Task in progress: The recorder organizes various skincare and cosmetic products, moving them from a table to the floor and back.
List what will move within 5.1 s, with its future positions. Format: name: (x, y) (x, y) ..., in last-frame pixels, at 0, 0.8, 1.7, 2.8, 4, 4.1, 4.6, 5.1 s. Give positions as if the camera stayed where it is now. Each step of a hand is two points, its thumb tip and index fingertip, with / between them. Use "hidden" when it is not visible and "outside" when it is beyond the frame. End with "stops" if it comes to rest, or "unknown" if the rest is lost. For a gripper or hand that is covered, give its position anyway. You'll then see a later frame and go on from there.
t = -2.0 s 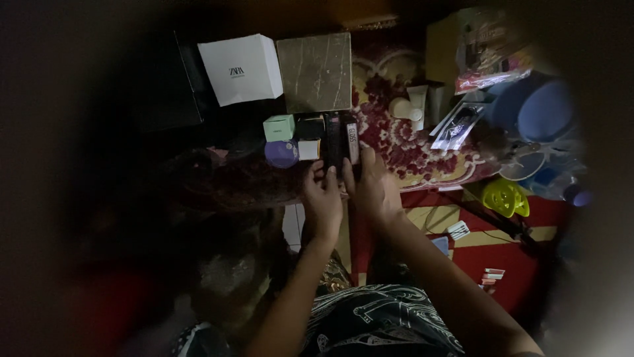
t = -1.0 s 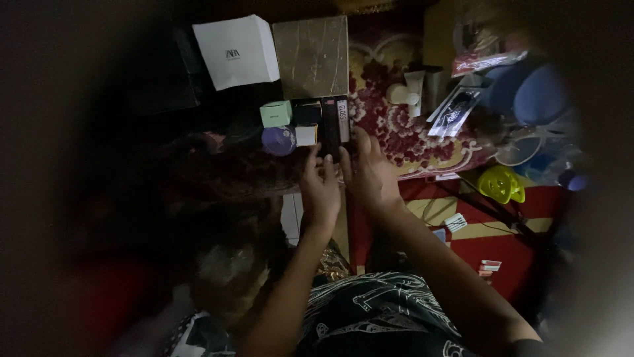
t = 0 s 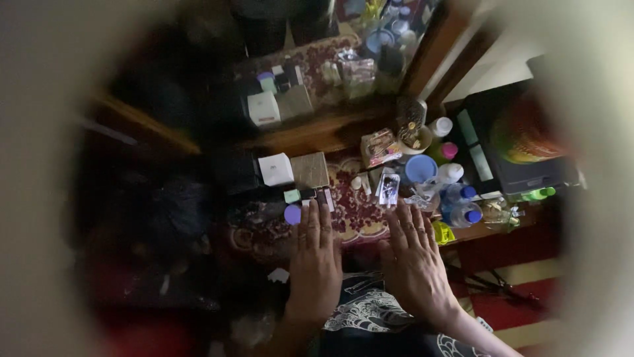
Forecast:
left hand: (340, 237)/(322, 205) (371, 244)/(360, 203) outside/(505, 341) outside outside outside outside outside
right hand: (385, 245)/(393, 210) (427, 267)/(445, 234) outside outside outside outside outside outside

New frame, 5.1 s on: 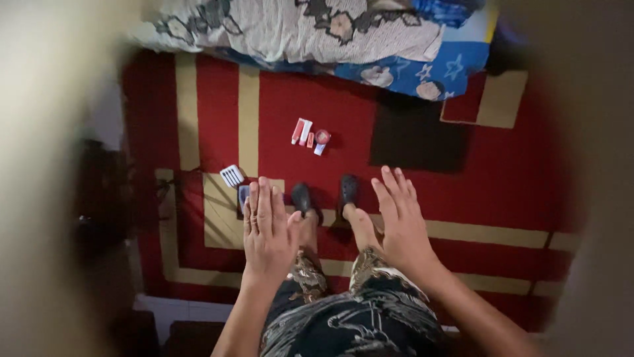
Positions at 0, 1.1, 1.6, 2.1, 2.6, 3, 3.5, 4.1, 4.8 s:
round red-lidded jar: (322, 137) (322, 137) (322, 137) (318, 138) (313, 149) (307, 151) (302, 149) (302, 155) (297, 162)
left hand: (297, 214)/(273, 188) (306, 150)/(295, 136) (304, 151)/(295, 139) (308, 149)/(296, 139) (312, 151)/(308, 146) (305, 151)/(302, 146) (300, 151)/(296, 147) (300, 156)/(296, 153) (293, 164)/(291, 158)
right hand: (363, 217)/(378, 180) (321, 149)/(325, 130) (323, 145)/(325, 130) (319, 146)/(322, 130) (315, 161)/(315, 136) (311, 164)/(315, 137) (322, 152)/(332, 147) (322, 148)/(330, 148) (324, 161)/(328, 160)

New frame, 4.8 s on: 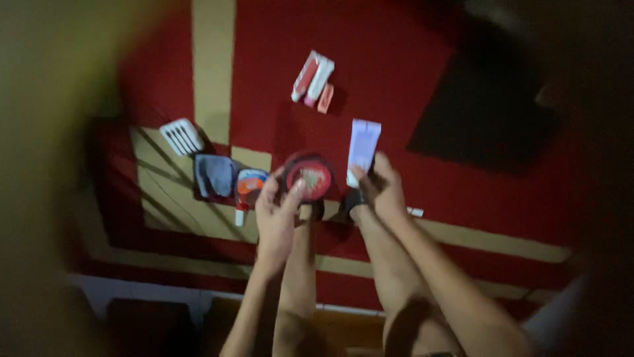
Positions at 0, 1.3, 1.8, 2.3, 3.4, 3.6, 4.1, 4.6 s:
round red-lidded jar: (308, 178) outside outside outside outside outside outside outside
lavender cosmetic tube: (363, 151) hidden (220, 342) outside outside outside outside outside
left hand: (300, 183)/(296, 166) outside outside outside outside outside outside outside

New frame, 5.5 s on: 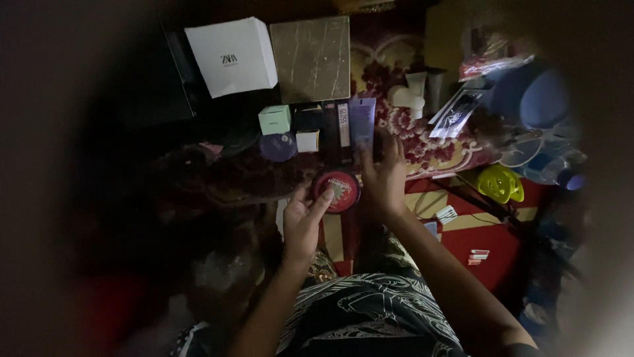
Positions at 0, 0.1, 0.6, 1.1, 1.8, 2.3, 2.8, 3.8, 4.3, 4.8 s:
round red-lidded jar: (337, 191) (336, 188) (314, 192) (294, 187) (309, 170) (312, 166) (313, 162) (305, 164) stops
left hand: (328, 192)/(322, 176) (328, 190)/(322, 175) (310, 197)/(299, 178) (293, 196)/(277, 178) (300, 183)/(285, 168) (300, 184)/(297, 172) (302, 177)/(304, 171) (342, 349)/(306, 320) outside outside
right hand: (364, 143)/(376, 129) (368, 143)/(382, 129) (329, 203)/(339, 178) (307, 197)/(313, 180) (318, 188)/(327, 177) (324, 181)/(324, 179) (326, 173)/(327, 169) outside/(469, 307) outside outside

